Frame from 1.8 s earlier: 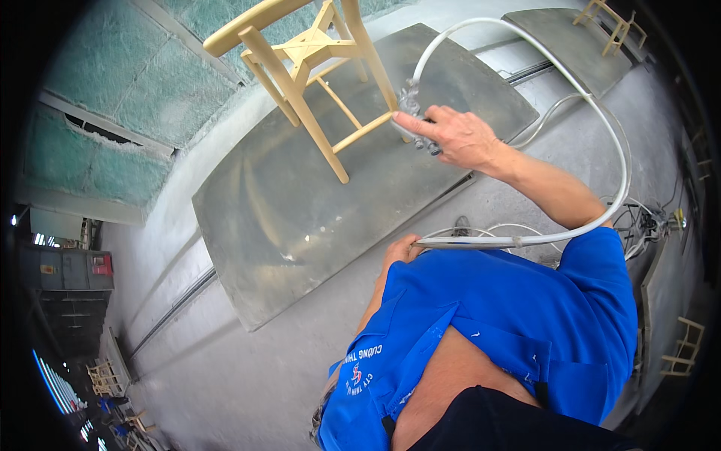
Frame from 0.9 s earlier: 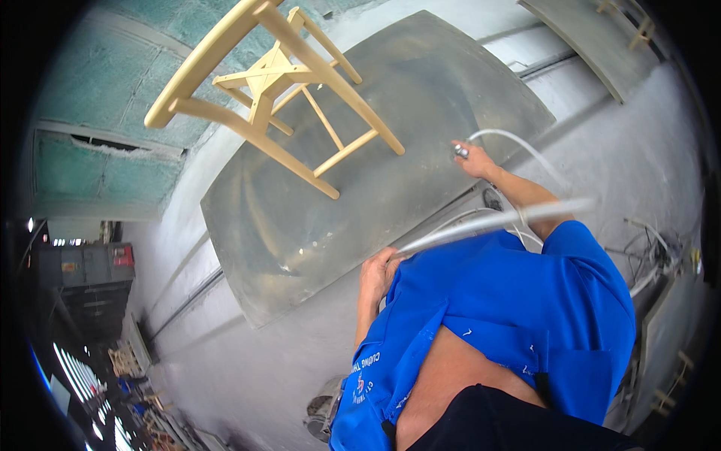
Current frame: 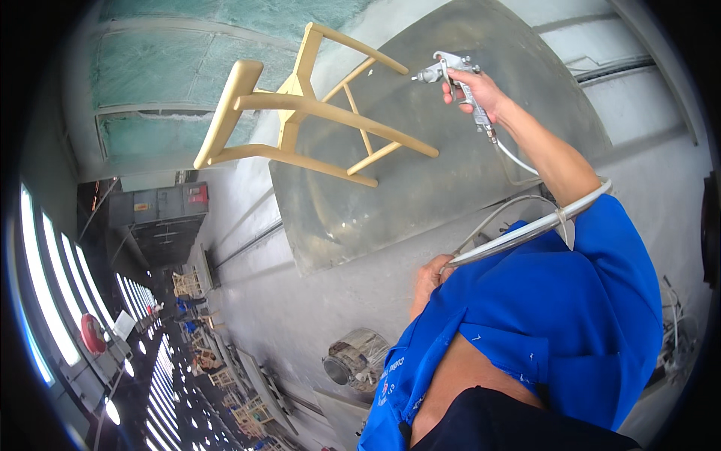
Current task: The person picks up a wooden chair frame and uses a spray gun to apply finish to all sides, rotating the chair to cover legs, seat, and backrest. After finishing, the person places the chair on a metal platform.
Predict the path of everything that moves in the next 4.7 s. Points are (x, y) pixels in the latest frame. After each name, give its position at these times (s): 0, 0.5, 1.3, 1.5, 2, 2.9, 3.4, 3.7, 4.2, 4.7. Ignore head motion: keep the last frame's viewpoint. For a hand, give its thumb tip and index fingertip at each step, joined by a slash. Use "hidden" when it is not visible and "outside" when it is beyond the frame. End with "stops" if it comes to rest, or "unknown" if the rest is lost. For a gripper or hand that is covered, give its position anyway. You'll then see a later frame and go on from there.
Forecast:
silver spray gun: (455, 72) (426, 25) (427, 18) (438, 39) (450, 59) (419, 42) (405, 44) (465, 72) (542, 107) (490, 205)
white spray hose: (560, 215) (565, 142) (544, 139) (528, 139) (517, 142) (528, 128) (522, 116) (552, 141) (524, 271) (477, 310)
left hand: (455, 266)/(454, 262) (497, 233)/(493, 238) (474, 233)/(471, 235) (474, 241)/(469, 243) (480, 256)/(476, 255) (475, 243)/(469, 242) (470, 235)/(465, 237) (459, 235)/(451, 230) (410, 255)/(410, 249) (378, 274)/(379, 268)
right hand: (446, 68)/(436, 71) (416, 22)/(408, 30) (419, 16)/(415, 21) (431, 36)/(429, 39) (441, 61)/(443, 61) (410, 44)/(408, 44) (401, 48)/(403, 52) (457, 75)/(461, 80) (552, 110)/(537, 95) (486, 199)/(485, 196)

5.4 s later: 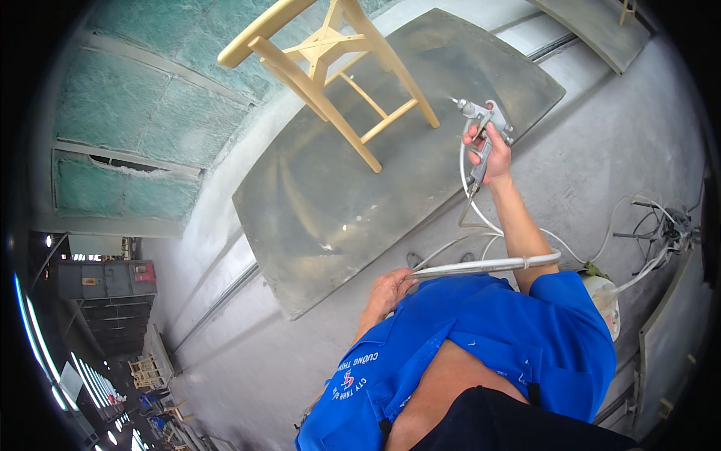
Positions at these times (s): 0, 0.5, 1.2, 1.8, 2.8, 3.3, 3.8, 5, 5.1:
silver spray gun: (487, 122) (454, 133) (439, 169) (365, 221) (227, 196) (157, 170) outside (401, 177) (399, 155)
white spray hose: (525, 262) (498, 271) (466, 261) (397, 290) (285, 320) (269, 329) (303, 300) (388, 313) (371, 292)
left hand: (415, 282)/(414, 275) (397, 287)/(396, 282) (364, 310)/(363, 307) (303, 292)/(304, 288) (288, 277)/(290, 272) (285, 283)/(286, 278) (302, 290)/(304, 286) (295, 176)/(291, 168) (274, 149)/(271, 143)
right hand: (491, 122)/(479, 113) (452, 132)/(444, 131) (434, 167)/(430, 168) (368, 237)/(359, 216) (239, 204)/(212, 181) (166, 189)/(160, 155) outside (411, 195)/(384, 159) (409, 177)/(384, 142)

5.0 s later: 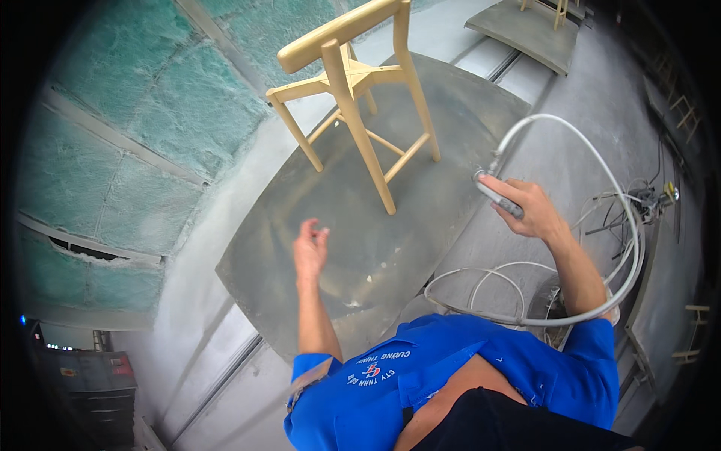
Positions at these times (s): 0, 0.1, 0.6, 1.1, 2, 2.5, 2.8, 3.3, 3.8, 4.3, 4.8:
light wooden chair frame: (353, 79) (353, 79) (354, 91) (346, 103) (300, 205) (317, 124) (321, 105) stops
silver spray gun: (493, 189) (493, 167) (498, 209) (515, 217) (555, 218) (537, 133) (522, 101) (453, 97) (446, 58) (453, 62) (465, 41)
white spray hose: (520, 321) (509, 304) (617, 273) (611, 278) (618, 300) (615, 229) (538, 209) (480, 169) (512, 155) (521, 157) (545, 136)
left hand: (325, 229)/(316, 220) (292, 199)/(285, 193) (275, 94)/(276, 92) (251, 121)/(256, 115) (350, 326)/(333, 314) (405, 160)/(395, 153) (437, 154)/(427, 136) (473, 233)/(466, 236) (482, 215)/(478, 223) (491, 221)/(486, 227) (499, 208)/(494, 207)
right hand: (499, 206)/(482, 173) (499, 189)/(484, 155) (507, 229)/(492, 196) (520, 236)/(515, 202) (553, 233)/(552, 206) (537, 147)/(531, 120) (519, 107)/(511, 95) (446, 94)/(445, 98) (444, 55)/(435, 58) (450, 59)/(442, 63) (466, 37)/(456, 43)

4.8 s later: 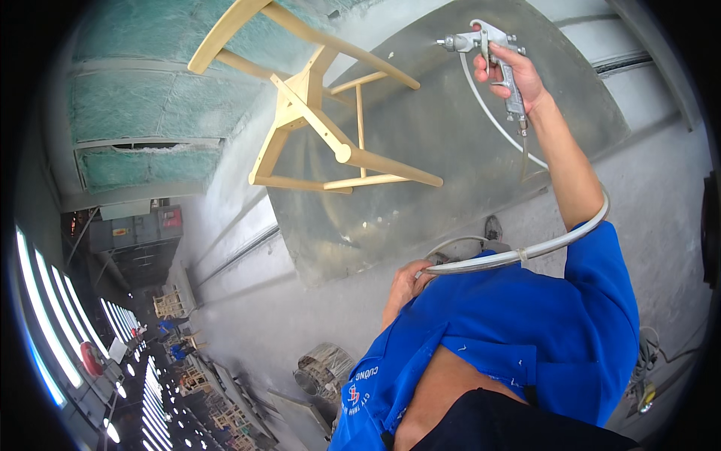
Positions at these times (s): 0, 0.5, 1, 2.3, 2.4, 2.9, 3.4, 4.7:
light wooden chair frame: (300, 101) (300, 101) (300, 101) (302, 99) (303, 98) (302, 110) (303, 122) (279, 50)
silver spray gun: (491, 47) (479, 69) (510, 104) (481, 282) (484, 291) (504, 283) (493, 290) (410, 215)
white spray hose: (522, 255) (521, 244) (523, 270) (406, 329) (405, 331) (427, 346) (421, 350) (378, 317)
left hand: (432, 271)/(431, 265) (433, 273)/(432, 263) (424, 275)/(425, 269) (283, 170)/(261, 163) (281, 168)/(260, 162) (287, 185)/(269, 178) (296, 207)/(279, 201) (226, 95)/(211, 90)
right hand: (494, 43)/(474, 47) (473, 66)/(468, 74) (515, 100)/(494, 100) (474, 282)/(476, 276) (475, 292)/(478, 286) (489, 285)/(505, 266) (481, 292)/(504, 271) (399, 222)/(409, 198)

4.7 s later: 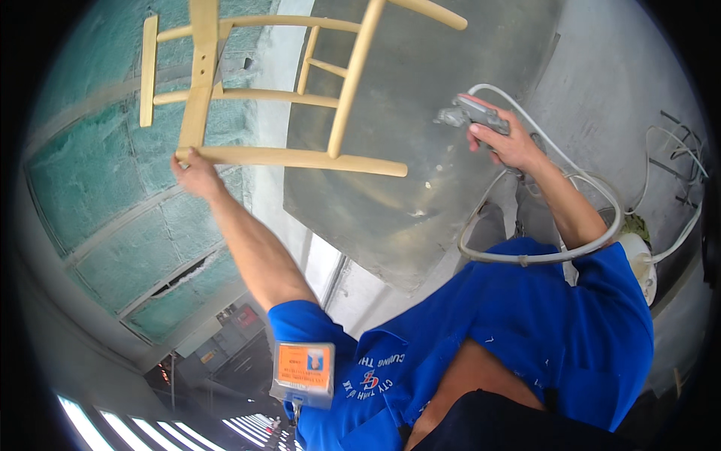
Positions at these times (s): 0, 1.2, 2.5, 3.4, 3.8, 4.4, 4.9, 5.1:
light wooden chair frame: (214, 73) (193, 69) (186, 63) (205, 57) (206, 58) (252, 60) (291, 63) (289, 50)
silver spray gun: (475, 114) (418, 72) (485, 125) (544, 191) (530, 209) (585, 198) (552, 236) (570, 241)
white spray hose: (524, 259) (467, 211) (508, 268) (480, 326) (535, 330) (561, 356) (532, 364) (527, 362)
left hand: (192, 149)/(175, 157) (155, 148)/(144, 152) (146, 150)/(141, 151) (168, 136)/(164, 133) (167, 144)/(161, 139) (262, 169)/(252, 164) (365, 189)/(349, 185) (368, 163)/(352, 160)
right hand: (472, 127)/(459, 100) (413, 78)/(417, 58) (484, 129)/(467, 114) (533, 195)/(549, 165) (530, 227)/(519, 196) (579, 217)/(563, 173) (548, 247)/(539, 205) (560, 250)/(561, 217)

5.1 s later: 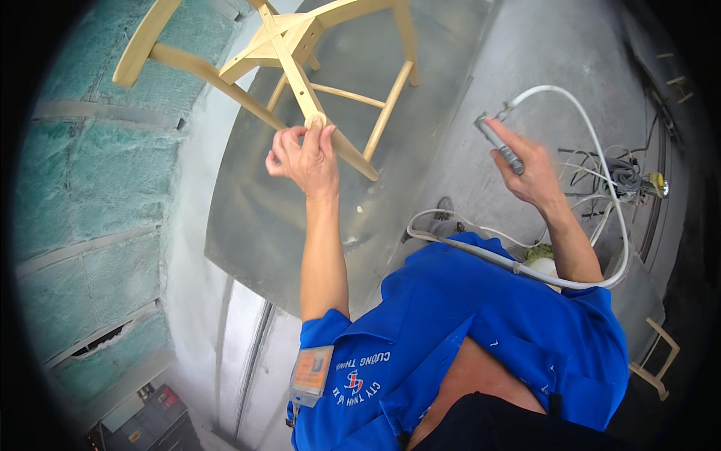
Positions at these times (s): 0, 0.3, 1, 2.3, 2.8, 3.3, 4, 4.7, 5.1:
silver spray gun: (498, 141) (464, 131) (483, 126) (514, 41) (520, 9) (486, 15) (479, 24) (452, 114) (486, 134)
white spray hose: (517, 267) (492, 250) (518, 260) (581, 138) (579, 121) (576, 123) (574, 129) (533, 158) (524, 213)
left hand: (332, 127)/(321, 121) (354, 94)/(343, 85) (426, 243)/(427, 240) (485, 159)/(478, 170) (480, 161)/(476, 176) (481, 166)/(478, 183) (479, 187)/(476, 205) (472, 240)/(476, 250) (416, 260)/(412, 270)
right hand: (495, 156)/(484, 123) (470, 144)/(452, 120) (507, 153)/(466, 132) (513, 35)/(501, 34) (520, 8)/(501, 6) (491, 12)/(468, 9) (486, 24)/(462, 26) (449, 117)/(447, 120) (489, 134)/(475, 131)

